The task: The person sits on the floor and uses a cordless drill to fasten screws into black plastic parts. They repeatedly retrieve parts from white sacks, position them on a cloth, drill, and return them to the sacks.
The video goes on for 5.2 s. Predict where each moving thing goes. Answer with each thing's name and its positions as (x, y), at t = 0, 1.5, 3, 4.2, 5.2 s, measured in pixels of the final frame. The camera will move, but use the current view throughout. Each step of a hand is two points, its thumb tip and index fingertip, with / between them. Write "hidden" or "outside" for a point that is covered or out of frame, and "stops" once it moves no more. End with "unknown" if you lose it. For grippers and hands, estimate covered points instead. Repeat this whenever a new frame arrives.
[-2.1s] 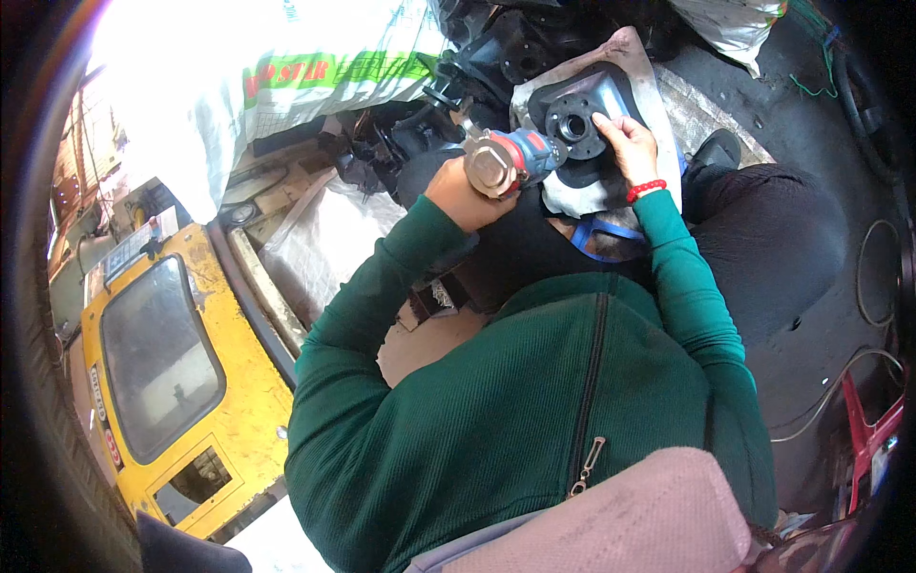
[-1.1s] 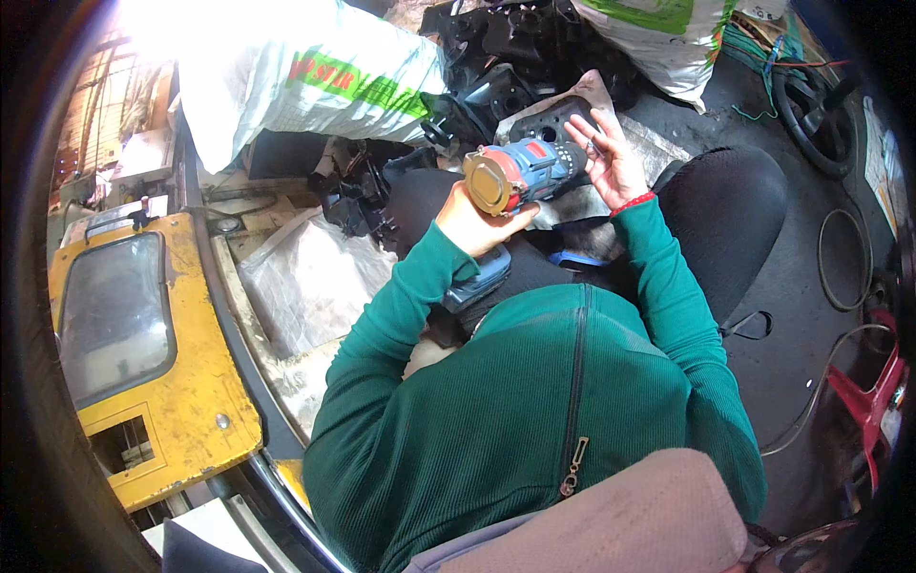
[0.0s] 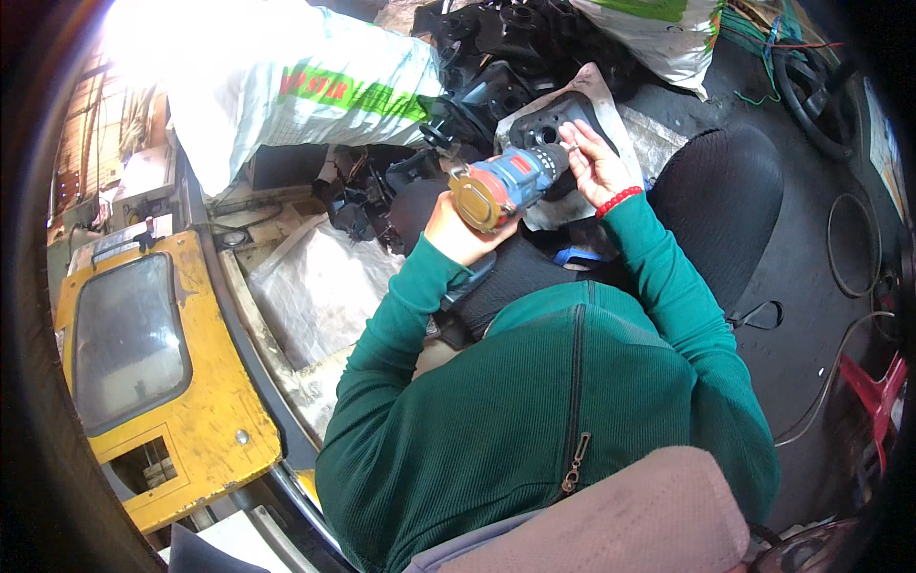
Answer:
blue and red cordless drill: (498, 192) (523, 151) (501, 188) (480, 144) (503, 125)
black plastic base with attached flange: (558, 130) (564, 136) (547, 123) (555, 149) (560, 143)
left hand: (517, 224)/(504, 178) (524, 178)/(520, 153) (526, 218)/(506, 166) (502, 172)/(484, 145) (509, 151)/(508, 127)
right hand: (580, 137)/(576, 124) (567, 138)/(580, 153) (579, 128)/(594, 106) (575, 118)/(575, 112) (568, 129)/(564, 124)

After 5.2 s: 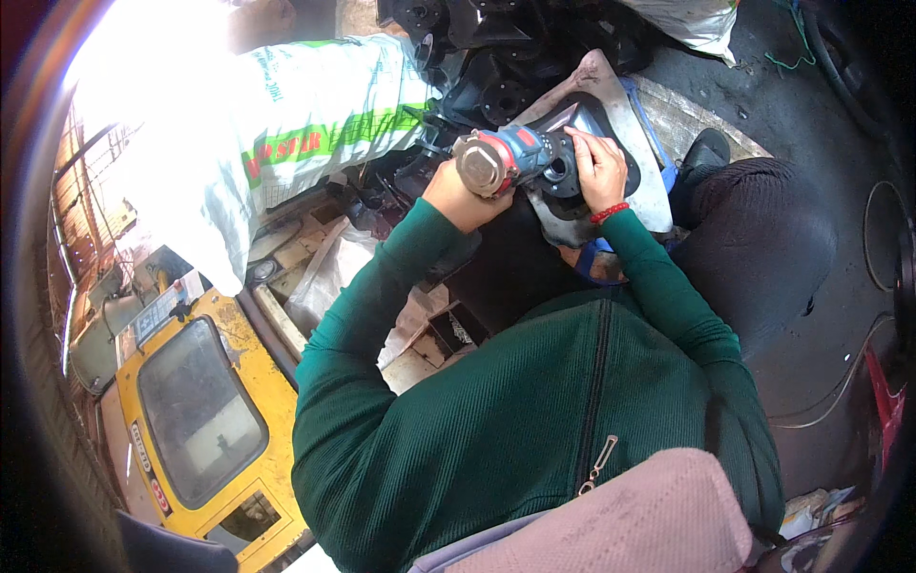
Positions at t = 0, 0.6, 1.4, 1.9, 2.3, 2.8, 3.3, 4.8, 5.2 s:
blue and red cordless drill: (499, 163) (548, 229) (561, 257) stops
square black plastic base: hidden hidden hidden hidden hidden (245, 92) (211, 231) (585, 166) (585, 166)
left hand: (511, 196)/(505, 163) (521, 304)/(508, 259) (218, 172)/(209, 172) (289, 137)/(284, 134) (291, 124)/(282, 123) (270, 95)/(259, 95) (226, 228)/(232, 222) (468, 303)/(455, 295) (485, 300)/(464, 282)
right hand: (577, 141)/(571, 133) (581, 139)/(592, 141) unknown

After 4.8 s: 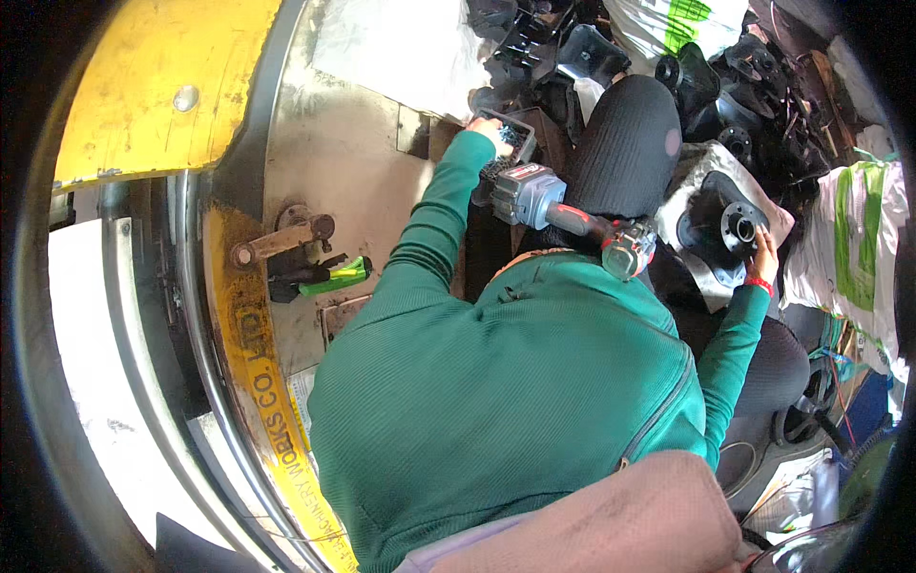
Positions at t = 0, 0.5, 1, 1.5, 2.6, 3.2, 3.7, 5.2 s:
round black plastic flange: (741, 228) (743, 223) (743, 223) (743, 223) (743, 223) (743, 223) (733, 217) (725, 207)
handful of silver screws: hidden hidden hidden hidden (703, 203) (711, 240) hidden hidden
left hand: (505, 144)/(498, 124) (512, 160)/(515, 128) (514, 153)/(520, 130) (517, 149)/(520, 135) (700, 196)/(711, 186) (726, 209)/(730, 204) (738, 194)/(735, 195) (725, 180)/(723, 179)
right hand: (757, 228)/(759, 223) (779, 238)/(779, 236) (787, 241)/(786, 238) (794, 241)/(792, 232) (721, 178)/(705, 159) (737, 227)/(726, 215) (748, 229)/(738, 235) (741, 224)/(729, 231)

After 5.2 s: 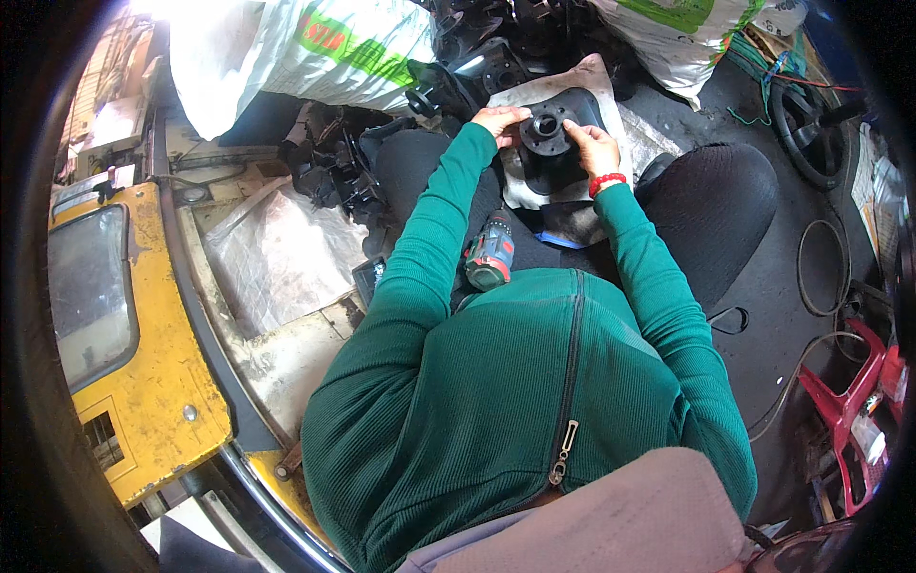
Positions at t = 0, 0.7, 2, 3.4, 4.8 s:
blue and red cordless drill: (487, 256) (487, 256) (456, 133) (470, 121) (486, 165)
left hand: (523, 115)/(526, 114) (531, 118)/(533, 120) (479, 149)/(475, 137) (489, 132)/(485, 113) (507, 211)/(496, 174)
right hand: (566, 124)/(572, 138) (571, 125)/(580, 136) (568, 133)/(581, 144) (565, 133)/(575, 146) (588, 155)/(563, 136)

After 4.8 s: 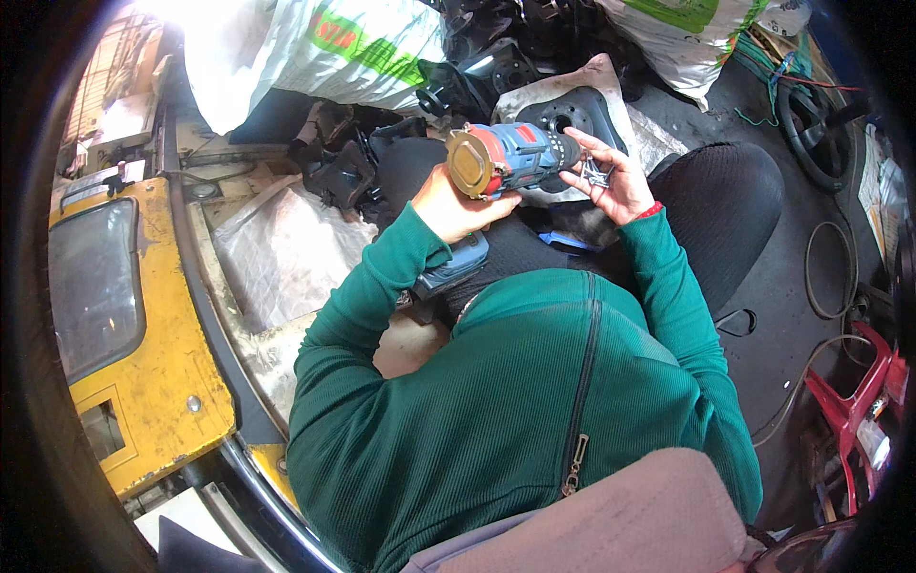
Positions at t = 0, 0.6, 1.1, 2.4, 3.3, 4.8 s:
blue and red cordless drill: (495, 163) (472, 166) (470, 173) (542, 118) (518, 137) (486, 198)
round black plastic flange: (564, 122) (564, 122) (564, 122) (580, 131) (565, 127) (565, 127)
handful of silver screws: (594, 173) (593, 178) (595, 185) hidden (610, 157) (565, 180)
left hand: (516, 206)/(505, 169) (493, 207)/(481, 182) (486, 215)/(480, 182) (534, 148)/(527, 125) (528, 176)/(519, 154) (481, 221)/(473, 190)
right hand: (596, 152)/(571, 133) (586, 153)/(573, 146) (580, 162)/(566, 158) (584, 135)/(583, 142) (610, 129)/(594, 129) (555, 152)/(545, 151)

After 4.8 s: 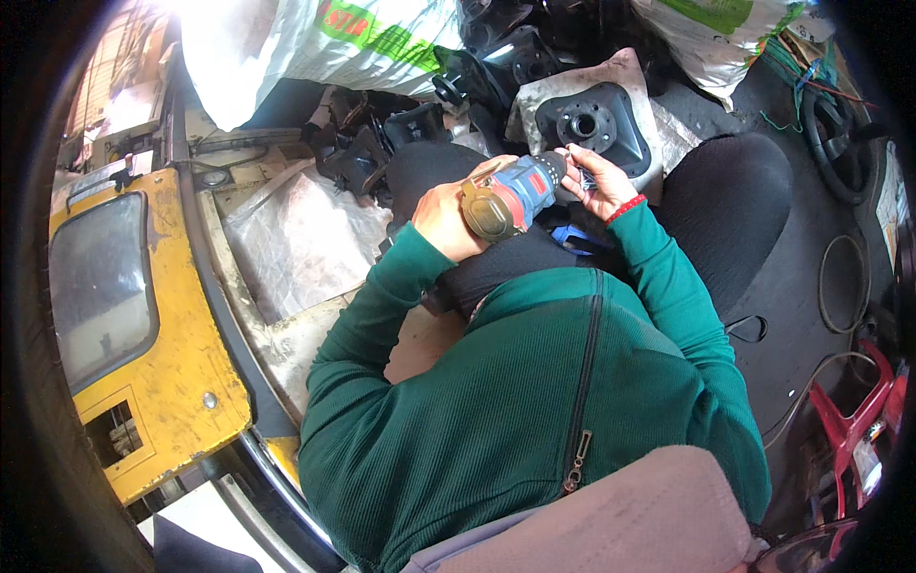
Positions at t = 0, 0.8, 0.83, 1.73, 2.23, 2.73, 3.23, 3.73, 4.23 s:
blue and red cordless drill: (505, 201) (513, 156) (515, 156) (533, 144) (538, 166) (516, 170) (490, 158) (494, 174) (512, 102)
handful of silver screws: (585, 180) hidden hidden hidden (630, 183) (620, 181) (614, 183) hidden hidden
left hand: (500, 225)/(492, 192) (517, 191)/(507, 165) (518, 191)/(509, 165) (532, 174)/(527, 149) (548, 210)/(540, 171) (531, 216)/(521, 182) (508, 206)/(503, 185) (498, 210)/(503, 171) (517, 138)/(512, 114)
right hand: (577, 151)/(567, 149) (607, 155)/(599, 162) (605, 152)/(601, 161) (593, 145)/(594, 158) (638, 153)/(611, 144) (624, 150)/(595, 144) (602, 157)/(588, 152) (602, 158)/(586, 155) (608, 128)/(607, 134)

